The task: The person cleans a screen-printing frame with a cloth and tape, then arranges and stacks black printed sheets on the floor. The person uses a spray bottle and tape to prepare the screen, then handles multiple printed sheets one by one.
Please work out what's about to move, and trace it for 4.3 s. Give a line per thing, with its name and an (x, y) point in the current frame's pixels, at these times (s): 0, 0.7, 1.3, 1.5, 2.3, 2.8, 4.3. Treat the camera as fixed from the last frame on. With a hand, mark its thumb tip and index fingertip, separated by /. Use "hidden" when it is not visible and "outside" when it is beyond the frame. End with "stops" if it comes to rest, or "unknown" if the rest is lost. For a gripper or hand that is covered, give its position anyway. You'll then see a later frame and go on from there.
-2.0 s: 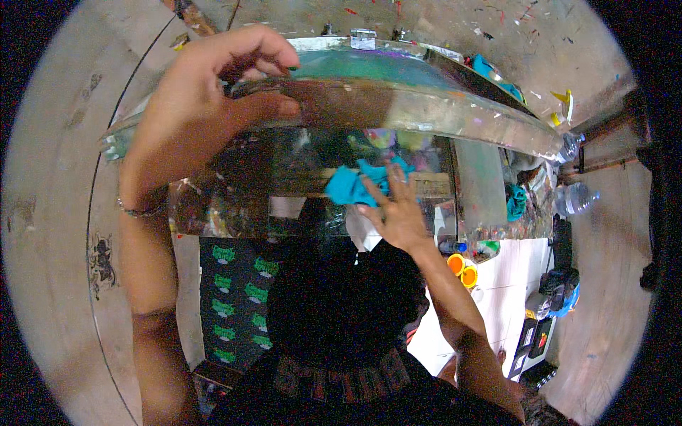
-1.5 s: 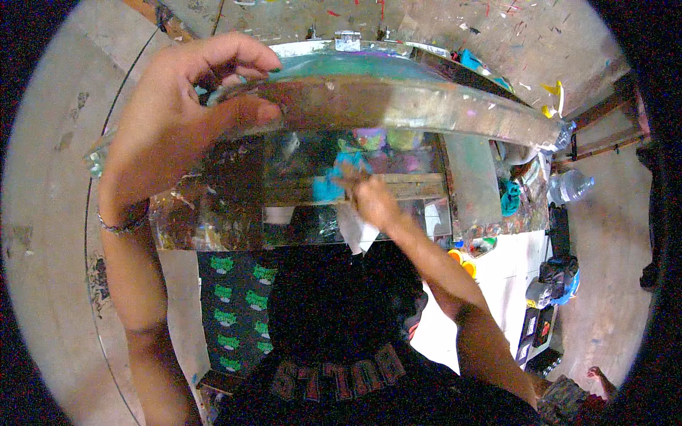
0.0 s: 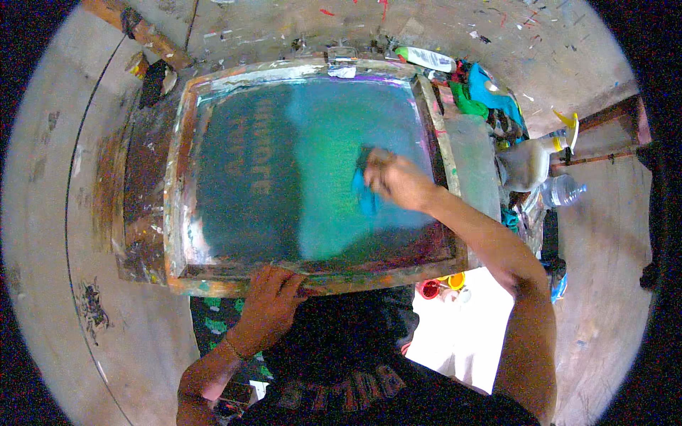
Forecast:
wooden screen-printing frame: (309, 173) (325, 163) (344, 160) (344, 160) (344, 160) (308, 168) (294, 160)
small turquoise rag: (365, 186) (433, 320) (594, 303) (599, 237) hidden hidden hidden
left hand: (301, 298)/(303, 276) (297, 291)/(295, 268) (416, 257)/(419, 232) (428, 251)/(430, 228) (293, 178)/(282, 160) (190, 218)/(169, 201) (193, 219)/(169, 202)
right hand: (366, 253)/(370, 248) (371, 280)/(365, 278) (516, 286)/(517, 275) (562, 229)/(559, 219) (578, 151)/(576, 147) (409, 65)/(411, 64) (332, 50)/(328, 40)

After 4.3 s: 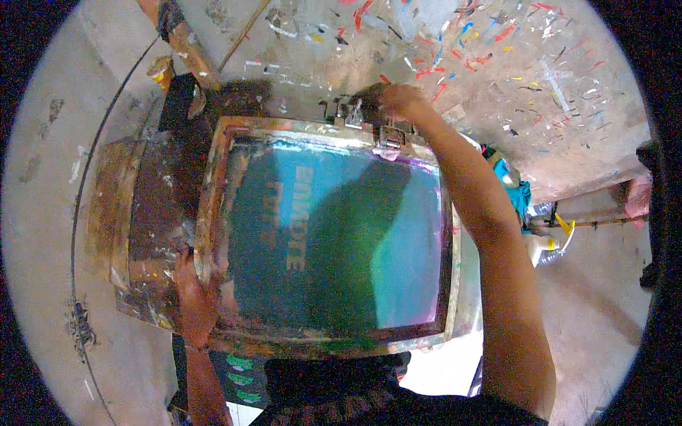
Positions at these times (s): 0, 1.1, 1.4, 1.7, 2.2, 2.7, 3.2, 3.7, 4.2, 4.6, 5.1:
left hand: (217, 273)/(189, 250) (209, 272)/(186, 247) (209, 272)/(185, 248) (210, 275)/(190, 247) (199, 274)/(179, 244) stops
right hand: (374, 115)/(371, 100) (378, 113)/(384, 114) (369, 112)/(373, 110) (376, 111)/(375, 111) (372, 109)/(368, 110) (360, 111)/(370, 110) (372, 122)/(380, 117) (379, 110)/(378, 107) (380, 108)/(379, 104) (379, 108)/(381, 114) (379, 115)/(383, 108)

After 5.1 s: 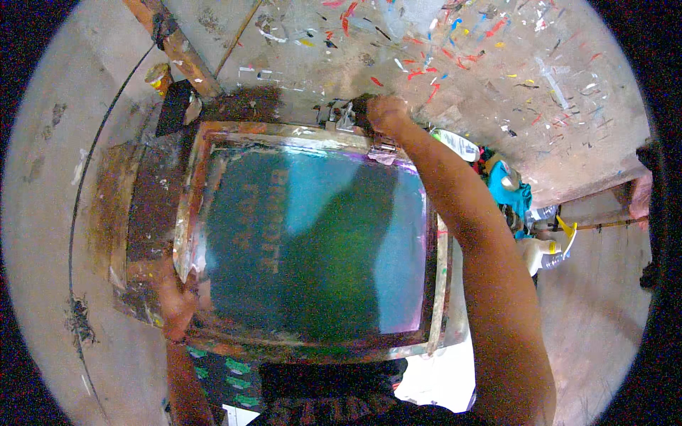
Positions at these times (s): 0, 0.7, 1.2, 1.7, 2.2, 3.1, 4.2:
wooden screen-printing frame: (311, 243) (310, 240) (311, 239) (295, 238) (300, 237) (307, 237) (316, 233)
large turquoise cloth: (508, 190) (508, 190) (508, 190) hidden hidden hidden (530, 205)
left hand: (190, 271)/(172, 245) (192, 273)/(174, 249) (191, 269)/(170, 245) (204, 255)/(184, 233) (212, 244)/(197, 223) (190, 269)/(173, 242) (184, 264)/(171, 244)
right hand: (374, 119)/(379, 111) (387, 113)/(390, 120) (371, 119)/(371, 110) (402, 99)/(409, 98) (393, 88)/(398, 86) (383, 113)/(392, 131) (486, 173)/(498, 177)

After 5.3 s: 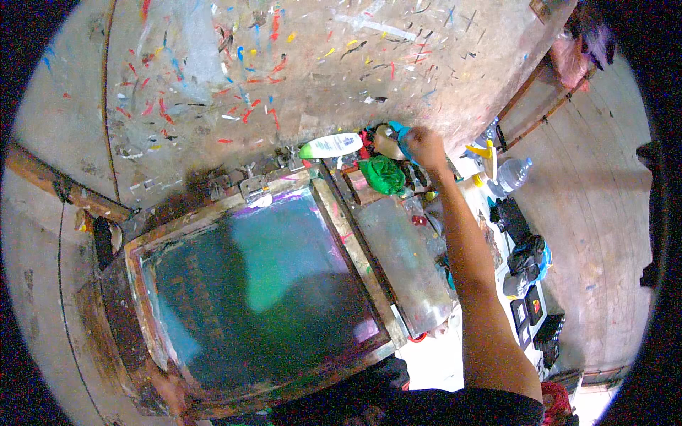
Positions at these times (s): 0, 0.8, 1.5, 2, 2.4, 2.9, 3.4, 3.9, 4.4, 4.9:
wooden screen-printing frame: (259, 288) (252, 283) (248, 272) (227, 289) stops
crumpled dark teal rag: hidden (450, 269) (450, 269) (450, 269) (451, 270) (459, 213) hidden hidden hidden hidden
green rag: (383, 175) (419, 145) (516, 319) (506, 328) (518, 312) (562, 333) (560, 391) outside outside outside
left hand: (169, 361)/(151, 353) (169, 355)/(154, 346) (164, 343)/(141, 335) (267, 347)/(259, 333) (452, 282)/(455, 261) (461, 215)/(465, 209) (482, 248)/(482, 240) (474, 380)/(473, 374) outside outside
right hand: (407, 136)/(411, 135) (431, 127)/(432, 126) (535, 279)/(532, 280) (512, 323)/(510, 323) (528, 321)/(527, 321) (570, 346)/(569, 348) (545, 410)/(543, 410) outside outside outside

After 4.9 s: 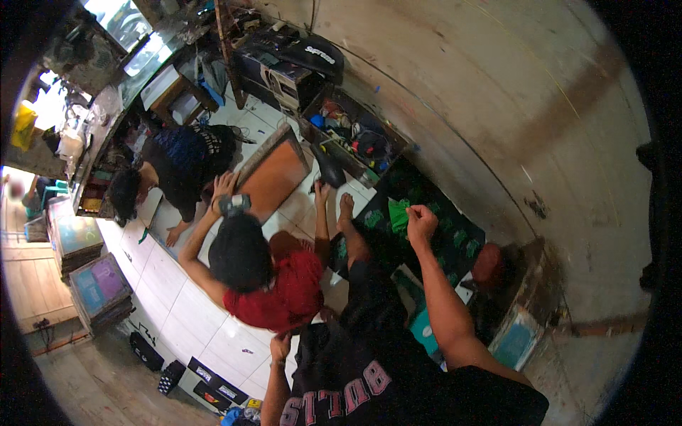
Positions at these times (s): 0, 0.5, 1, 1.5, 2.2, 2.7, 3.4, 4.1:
green rag: (399, 215) (339, 115) (331, 115) (334, 124) (334, 124) (334, 124) (334, 124) hidden
green plastic stool: (424, 325) (424, 325) (424, 325) (424, 325) (424, 325) (424, 325) (424, 325) (406, 322)
left hand: (289, 335)/(288, 337) (277, 318)/(276, 323) (202, 231)/(195, 226) (266, 299)/(260, 298) (301, 314)/(296, 312) (382, 327)/(380, 326) (375, 314)/(370, 307) (446, 318)/(446, 313)
right hand: (407, 207)/(411, 208) (352, 122)/(354, 123) (343, 128)/(345, 128) (400, 276)/(399, 275) (367, 349)/(365, 350) (345, 368)/(342, 366) (366, 342)/(368, 341) (391, 328)/(392, 327)

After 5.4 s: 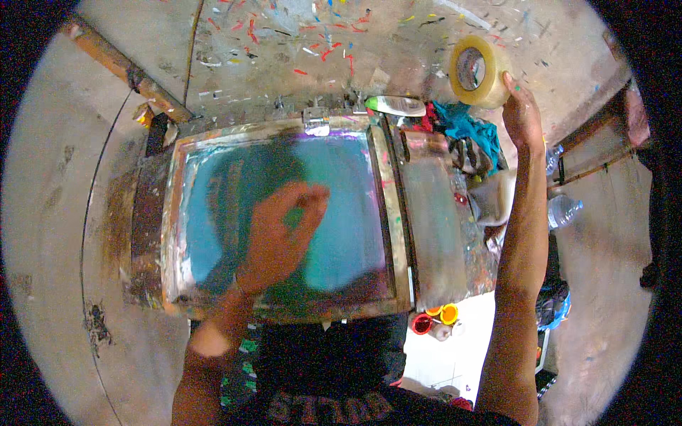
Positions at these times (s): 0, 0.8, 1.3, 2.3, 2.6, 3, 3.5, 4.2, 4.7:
roll of clear packing tape: (480, 72) (365, 341) (347, 355) (357, 340) (357, 337) (362, 349) (391, 350) (456, 399) (479, 276)
left hand: (324, 207)/(325, 196) (390, 280)/(390, 260) (426, 149)/(415, 135) (393, 366)/(397, 341) (375, 371)/(371, 363) (355, 388)/(349, 380) (220, 278)/(218, 279) unknown
right hand: (507, 75)/(491, 76) (383, 388)/(392, 375) (383, 376)/(391, 363) (382, 382)/(396, 353) (368, 391)/(379, 371) (360, 410)/(371, 386) (378, 392)/(392, 358) outside (475, 291)/(485, 278)

